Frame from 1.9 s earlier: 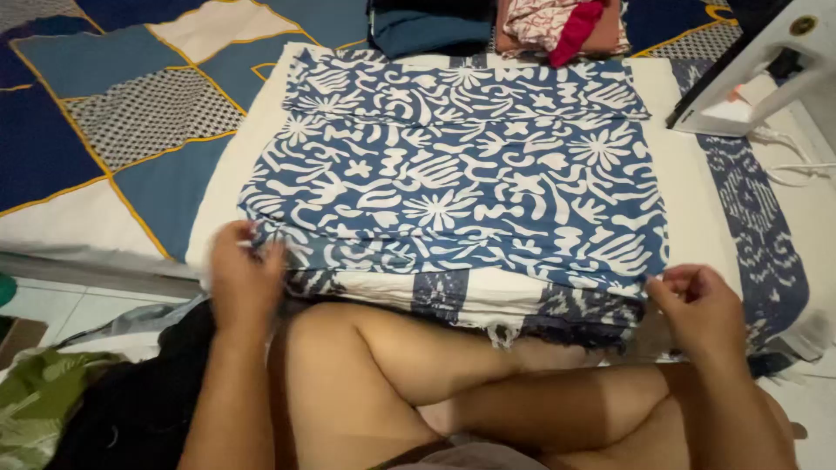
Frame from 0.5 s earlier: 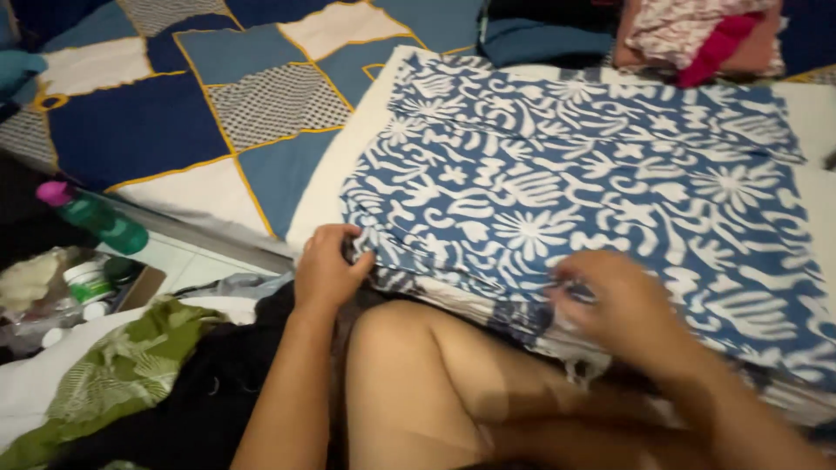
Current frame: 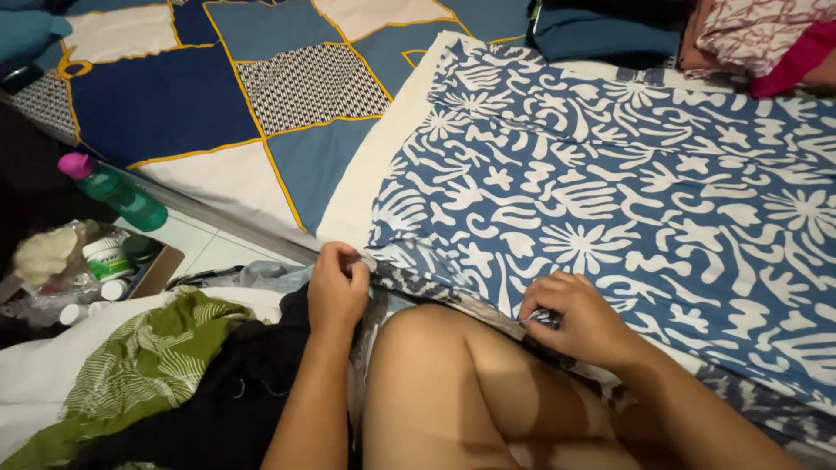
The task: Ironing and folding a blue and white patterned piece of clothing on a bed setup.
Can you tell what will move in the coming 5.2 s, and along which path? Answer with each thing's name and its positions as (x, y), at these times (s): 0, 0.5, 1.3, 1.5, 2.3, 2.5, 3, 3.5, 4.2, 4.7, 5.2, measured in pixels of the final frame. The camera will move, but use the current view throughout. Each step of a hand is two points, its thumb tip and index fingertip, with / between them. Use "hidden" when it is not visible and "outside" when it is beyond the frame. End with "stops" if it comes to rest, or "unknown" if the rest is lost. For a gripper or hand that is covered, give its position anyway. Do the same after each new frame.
white electric iron: outside outside outside outside outside outside (813, 152) (767, 148) outside (752, 171) (726, 184)
left hand: (361, 262)/(354, 257) (361, 249)/(363, 242) (486, 272)/(490, 255) (607, 343)/(609, 316) (743, 356)/(787, 303) (743, 372)/(794, 350) (661, 337)/(682, 329) (646, 359)/(687, 365) (668, 356)/(657, 343) (661, 351)/(661, 341) (667, 359)/(671, 348)
right hand: (528, 325)/(529, 321) (528, 318)/(530, 315) (767, 357)/(776, 346) (826, 429)/outside outside outside (795, 153)/(816, 128) (747, 148)/(759, 132) outside (729, 171)/(737, 156) (703, 183)/(714, 173)

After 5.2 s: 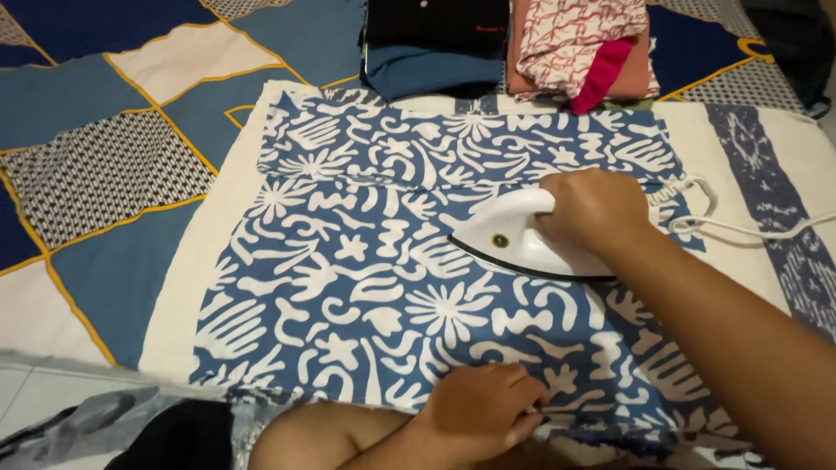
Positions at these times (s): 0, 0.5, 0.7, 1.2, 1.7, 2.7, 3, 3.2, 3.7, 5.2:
blue and white patterned garment: (447, 258) (447, 258) (447, 258) (461, 249) (457, 251) (433, 247) (443, 237) (448, 240) (450, 241) (441, 245)
white electric iron: (546, 235) (552, 284) (562, 297) (613, 318) (719, 375) (697, 350) (699, 393) (697, 384) (701, 399) (637, 399)
left hand: (535, 421)/(536, 408) (535, 440)/(536, 422) (543, 458)/(532, 453) (452, 422)/(450, 397) (435, 428)/(431, 422) outside/(620, 460) (397, 381)/(421, 382) (380, 378)/(395, 383) (366, 397)/(378, 396) (356, 403)/(364, 392)
right hand: (534, 225)/(541, 212) (543, 278)/(543, 253) (554, 292)/(555, 272) (611, 310)/(615, 293) (722, 370)/(724, 346) (706, 335)/(721, 323) (704, 377)/(713, 371) (709, 374)/(731, 364) (720, 384)/(735, 380) (673, 382)/(672, 380)

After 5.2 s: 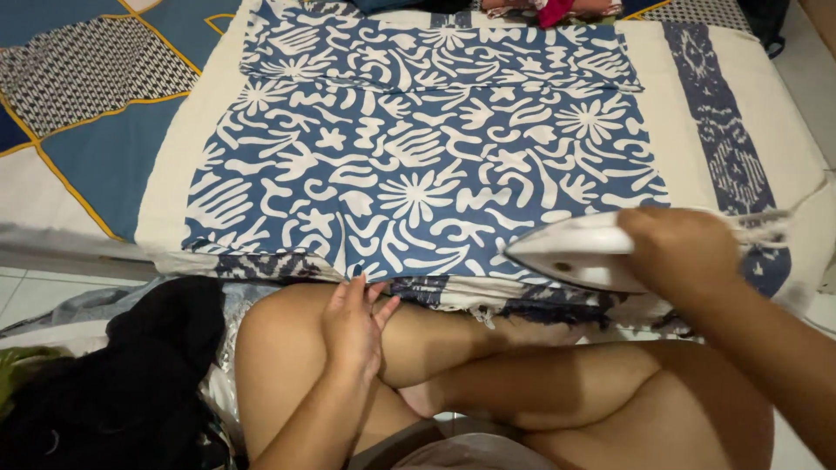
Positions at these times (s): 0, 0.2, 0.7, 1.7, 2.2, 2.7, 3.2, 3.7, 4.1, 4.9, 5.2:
white electric iron: (598, 252) (592, 249) (480, 243) (470, 233) (668, 257) (656, 170) (641, 112) (565, 154) (508, 208) (477, 138) (436, 182)
left hand: (360, 279)/(366, 271) (360, 277)/(366, 271) (357, 276)/(359, 276) (360, 274)/(362, 275) (384, 281)/(390, 276) (454, 204)/(459, 195) (526, 310)/(552, 254) (515, 314)/(550, 289) (367, 241)/(321, 172) (199, 209)/(188, 225) (195, 200)/(194, 226)
right hand: (628, 237)/(627, 234) (603, 242)/(615, 235) (491, 228)/(491, 218) (476, 218)/(475, 206) (697, 260)/(703, 249) (658, 160)/(668, 151) (638, 95)/(658, 86) (565, 149)/(567, 134) (524, 183)/(520, 176) (470, 117)/(482, 109) (435, 171)/(435, 154)

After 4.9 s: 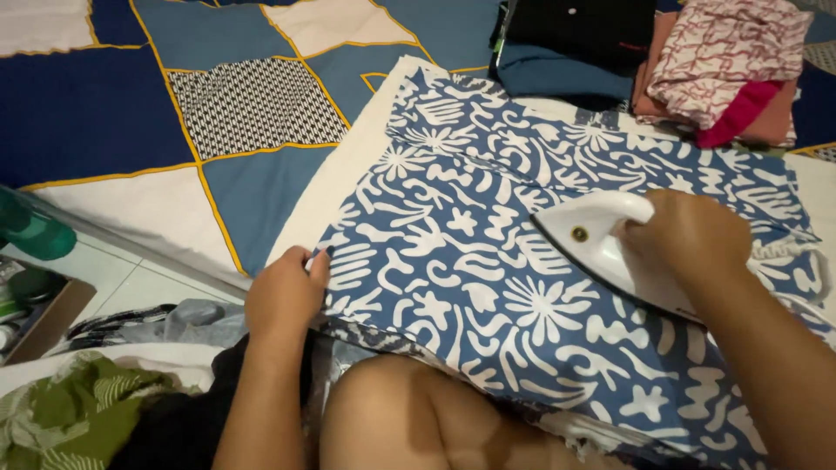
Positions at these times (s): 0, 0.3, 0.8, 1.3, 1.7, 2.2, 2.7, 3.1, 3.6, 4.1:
blue and white patterned garment: (568, 248) (580, 237) (582, 236) (573, 226) (558, 223) (553, 229) (543, 228) (539, 226) (543, 231) (549, 237)
white electric iron: (624, 251) (567, 286) (512, 237) (473, 178) (447, 166) (433, 214) (388, 232) (394, 229) (367, 269) (396, 292)
left hand: (325, 256)/(309, 266) (325, 247)/(314, 268) (341, 207)/(334, 214) (346, 216)/(339, 220) (342, 216)/(338, 221) (321, 268)/(320, 280) (310, 278)/(315, 288) (313, 296)/(319, 291) (295, 301)/(279, 289) (292, 305)/(263, 294)
right hand: (624, 228)/(636, 221) (570, 275)/(571, 255) (514, 222)/(521, 211) (465, 165)/(481, 149) (446, 150)/(456, 136) (431, 191)/(437, 181) (388, 211)/(390, 202) (394, 209)/(398, 198) (370, 245)/(370, 241) (399, 264)/(401, 265)

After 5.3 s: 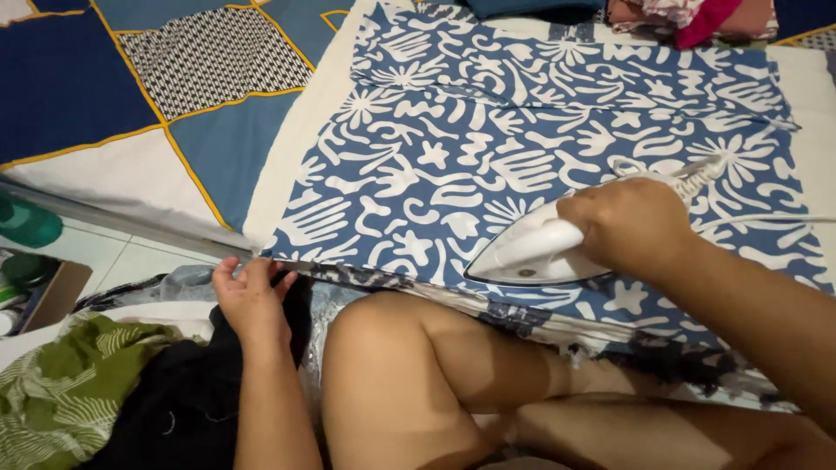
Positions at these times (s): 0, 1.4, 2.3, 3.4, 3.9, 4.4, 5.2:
blue and white patterned garment: (542, 170) (551, 167) (558, 162) (547, 166) (551, 173) (548, 167) (534, 167)
white electric iron: (555, 245) (588, 239) (623, 276) (679, 276) (817, 315) outside (798, 301)
left hand: (265, 259)/(238, 255) (505, 298)/(491, 284) (489, 309)/(486, 302) (488, 308)/(484, 303) (597, 308)/(591, 293) (620, 323)/(614, 316) (412, 198)/(371, 152)
right hand: (576, 225)/(566, 219) (602, 228)/(608, 217) (640, 262)/(646, 249) (705, 266)/(703, 252) outside outside (830, 291)/outside

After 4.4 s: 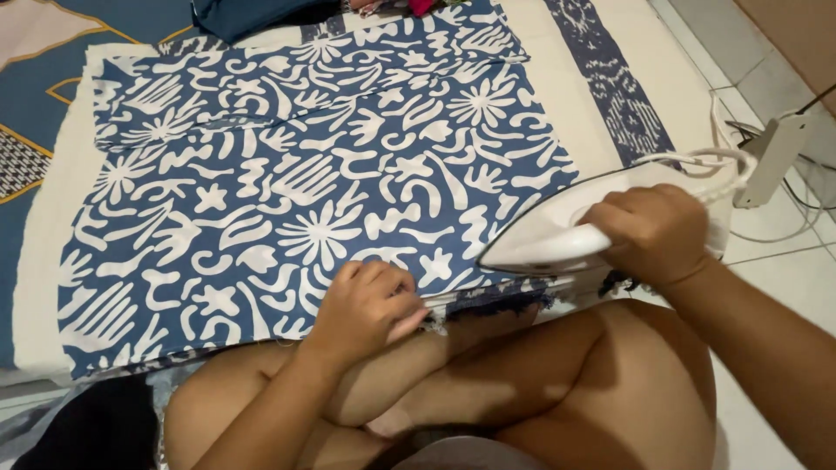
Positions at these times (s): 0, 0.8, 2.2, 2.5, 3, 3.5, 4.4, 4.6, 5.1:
white electric iron: (581, 225) (546, 232) (340, 238) (240, 157) (131, 174) (119, 187) (152, 194) (143, 176) (395, 142)
left hand: (421, 311)/(410, 309) (192, 264)/(123, 233) (169, 316)/(64, 303) (172, 318)/(44, 317) (174, 319)/(28, 328) (175, 320)/(25, 334) (174, 323)/(28, 336) (170, 323)/(26, 333) (140, 287)/outside
right hand: (576, 223)/(593, 226) (562, 215)/(567, 208) (361, 222)/(346, 201) (217, 146)/(233, 127) (115, 159)/(116, 140) (96, 177)/(100, 154) (139, 173)/(143, 162) (122, 165)/(138, 137) (389, 131)/(392, 116)

